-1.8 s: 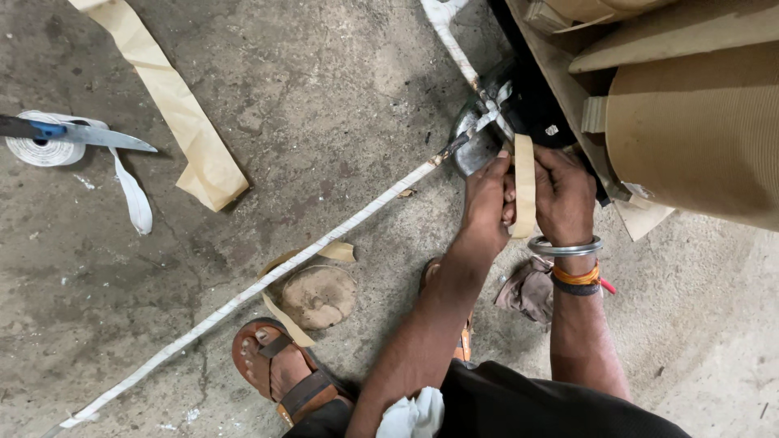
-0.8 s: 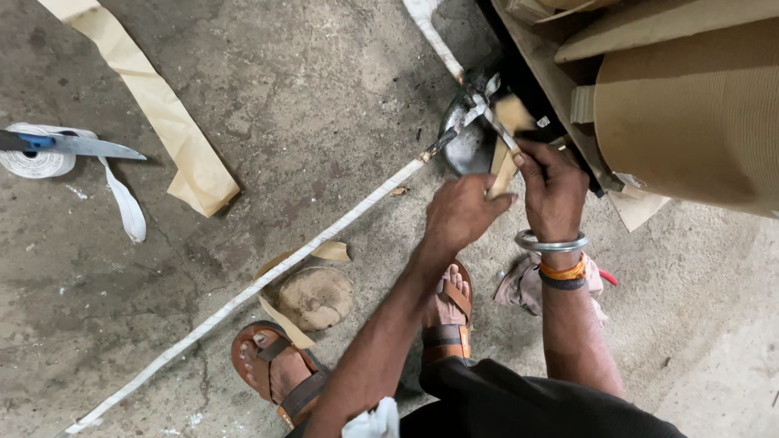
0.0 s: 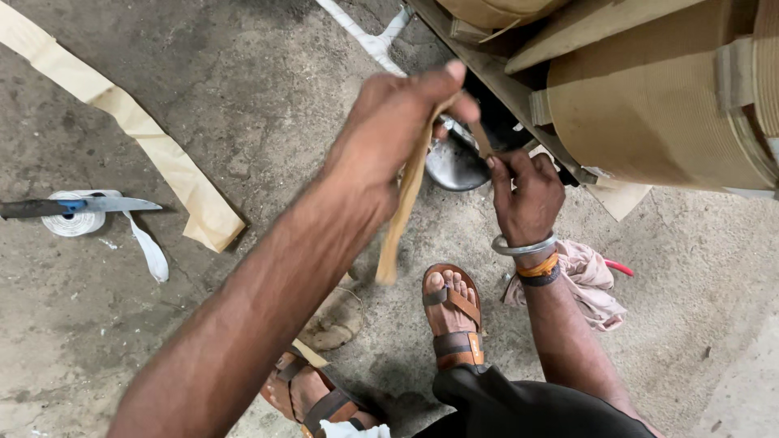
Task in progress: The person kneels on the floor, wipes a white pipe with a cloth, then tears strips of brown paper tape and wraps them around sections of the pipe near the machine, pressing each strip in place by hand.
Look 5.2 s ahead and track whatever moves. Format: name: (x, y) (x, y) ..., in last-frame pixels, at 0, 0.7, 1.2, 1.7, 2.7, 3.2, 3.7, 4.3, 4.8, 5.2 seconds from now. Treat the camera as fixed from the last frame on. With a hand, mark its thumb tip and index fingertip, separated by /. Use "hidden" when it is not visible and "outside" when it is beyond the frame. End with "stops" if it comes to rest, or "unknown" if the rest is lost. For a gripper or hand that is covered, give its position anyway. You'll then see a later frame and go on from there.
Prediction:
narrow brown paper tape strip: (421, 152) (451, 66) (465, 80) (482, 95) (480, 181) (462, 70) (462, 79) (383, 137) (448, 181) (445, 169)
left hand: (448, 80)/(455, 126) outside (455, 188)/(456, 156) (480, 165)/(481, 169) (473, 139)/(471, 163) outside/(412, 4) outside/(411, 7) (473, 179)/(448, 140) (458, 175)/(460, 178) (430, 183)/(432, 195)
right hand: (493, 160)/(500, 158) (494, 156)/(495, 142) (496, 151)/(491, 144) (497, 147)/(494, 144) (484, 161)/(488, 137) (493, 144)/(507, 143) (490, 147)/(490, 136) (487, 147)/(486, 140) (485, 147)/(485, 141) (478, 149)/(479, 144)

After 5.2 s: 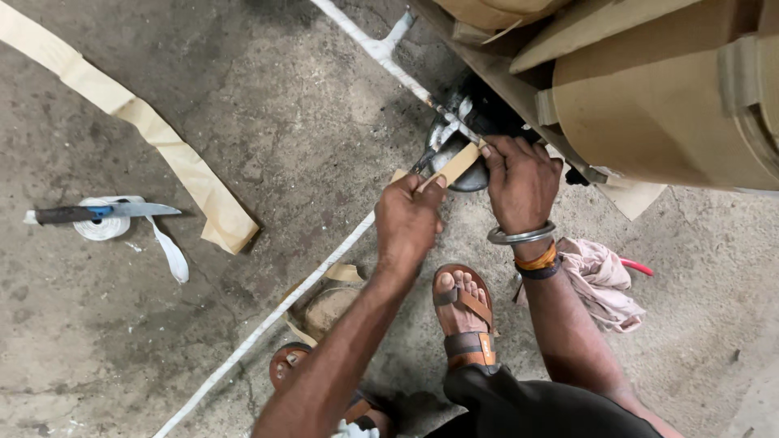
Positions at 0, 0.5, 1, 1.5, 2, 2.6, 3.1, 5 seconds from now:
narrow brown paper tape strip: (453, 168) (445, 68) (451, 52) (457, 80) (452, 65) (481, 133) (475, 179) (450, 42)
left hand: (438, 182)/(441, 195) (420, 2)/(436, 20) outside (468, 205)/(463, 171) (471, 154)/(479, 134) (477, 154)/(477, 140) (478, 203)/(481, 217) unknown
right hand: (487, 147)/(488, 142) (478, 144)/(486, 136) (481, 139)/(488, 131) (485, 145)/(480, 126) (491, 154)/(481, 124) (495, 137)/(488, 124) (487, 145)/(482, 126) (473, 130)/(465, 110)

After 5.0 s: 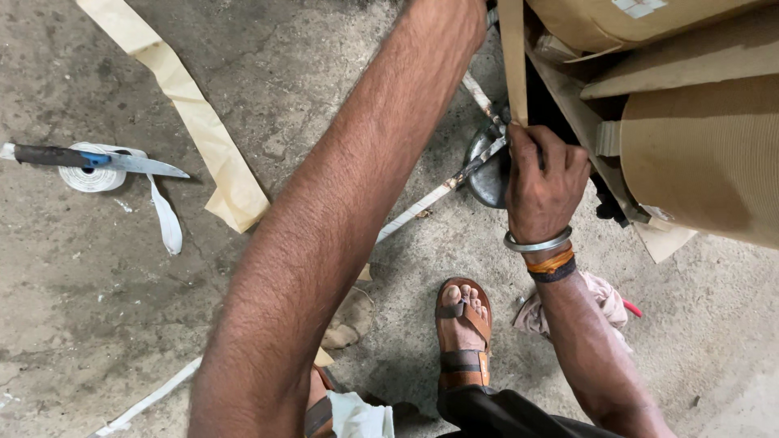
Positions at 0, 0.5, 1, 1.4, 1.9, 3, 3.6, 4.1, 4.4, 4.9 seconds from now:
narrow brown paper tape strip: (514, 55) (513, 66) (524, 96) (495, 120) (487, 138) (458, 155) (491, 174) (495, 153) (522, 118) (497, 100)
right hand: (515, 148)/(514, 127) (514, 150)/(523, 143) (513, 158)/(519, 138) (528, 162)/(522, 140) (529, 159)/(518, 145) (483, 167)/(489, 166) (511, 161)/(515, 150) (520, 145)/(529, 141) (544, 146)/(537, 135) (514, 145)/(521, 143)

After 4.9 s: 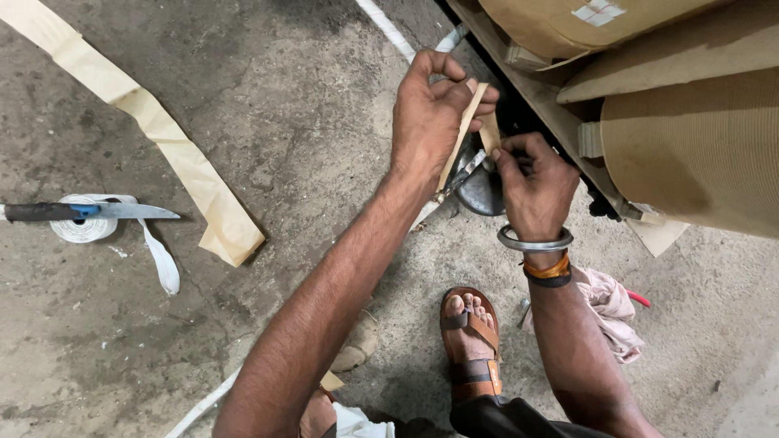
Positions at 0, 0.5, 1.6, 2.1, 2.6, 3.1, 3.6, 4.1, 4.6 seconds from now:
narrow brown paper tape strip: (476, 109) (481, 91) (463, 81) (467, 135) (479, 143) (553, 41) (512, 73) (483, 93) (466, 139)
left hand: (471, 80)/(463, 72) (481, 47)/(477, 38) (466, 130)/(463, 120) (468, 153)/(460, 150) (478, 166)/(470, 170) (532, 37)/(524, 76) (482, 129)/(473, 139) (477, 130)/(468, 135) (461, 160)/(447, 164)
right hand: (498, 150)/(506, 149) (493, 150)/(494, 131) (489, 135)/(492, 121) (490, 135)/(498, 133) (497, 153)/(492, 134) (493, 132)/(501, 125) (487, 119)/(495, 134) (504, 161)/(486, 129) (496, 138)/(483, 126)

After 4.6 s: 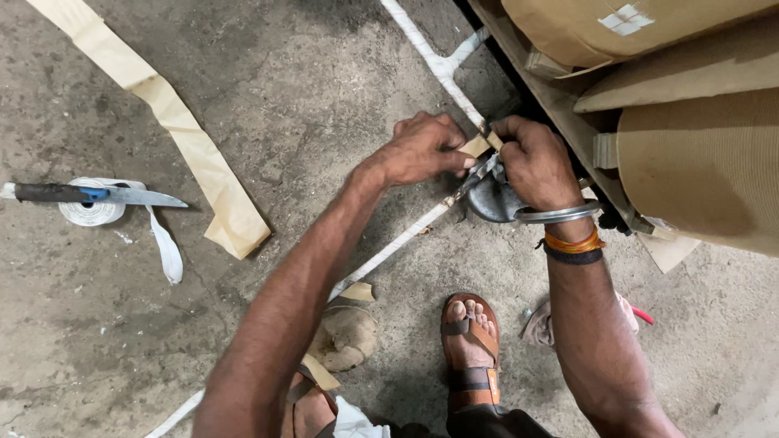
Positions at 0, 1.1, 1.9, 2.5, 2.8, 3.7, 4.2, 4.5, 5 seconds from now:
narrow brown paper tape strip: (478, 145) (497, 104) (480, 133) (491, 138) (500, 148) (499, 148) (514, 133) (490, 138) (484, 139)
left hand: (472, 165)/(457, 168) (441, 74)/(450, 82) (465, 145)/(459, 139) (470, 162)/(466, 154) (496, 187)/(497, 175) (501, 180)/(474, 144) (495, 136)/(479, 136) (488, 125)/(469, 133) (476, 150)/(479, 144)
right hand: (509, 145)/(496, 132) (502, 157)/(493, 127) (500, 139)/(487, 129) (513, 176)/(504, 129) (546, 178)/(539, 154) (521, 151)/(533, 153) (535, 167)/(539, 137) (504, 163)/(505, 117) (495, 137)/(497, 117)

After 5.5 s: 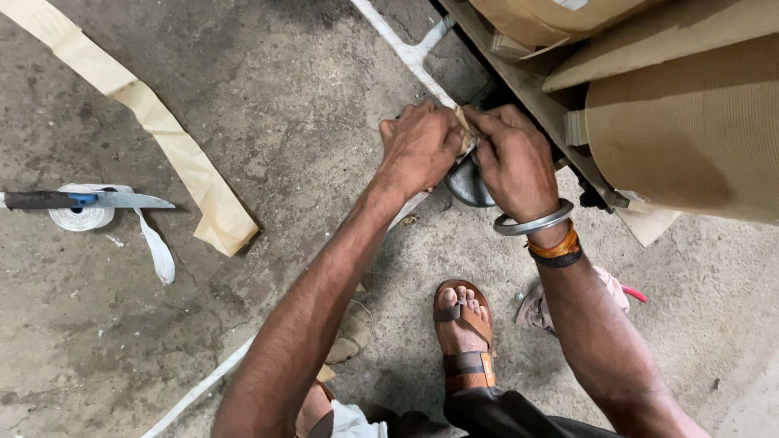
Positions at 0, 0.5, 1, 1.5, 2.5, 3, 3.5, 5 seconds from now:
narrow brown paper tape strip: (465, 128) (482, 134) (481, 125) (476, 129) (475, 131) (474, 130) (470, 122) (474, 129)
left hand: (458, 137)/(452, 139) (477, 121)/(467, 137) (482, 123)/(467, 130) (478, 121)/(460, 120) (471, 127)/(467, 135) (473, 123)/(471, 136) (475, 133)/(473, 140) (226, 157)/(201, 157)
right hand: (479, 140)/(468, 108) (483, 141)/(487, 114) (493, 119)/(500, 114) (493, 140)/(497, 110) (485, 166)/(490, 121) (481, 162)/(483, 154) (482, 147)/(487, 138) (498, 181)/(480, 156)

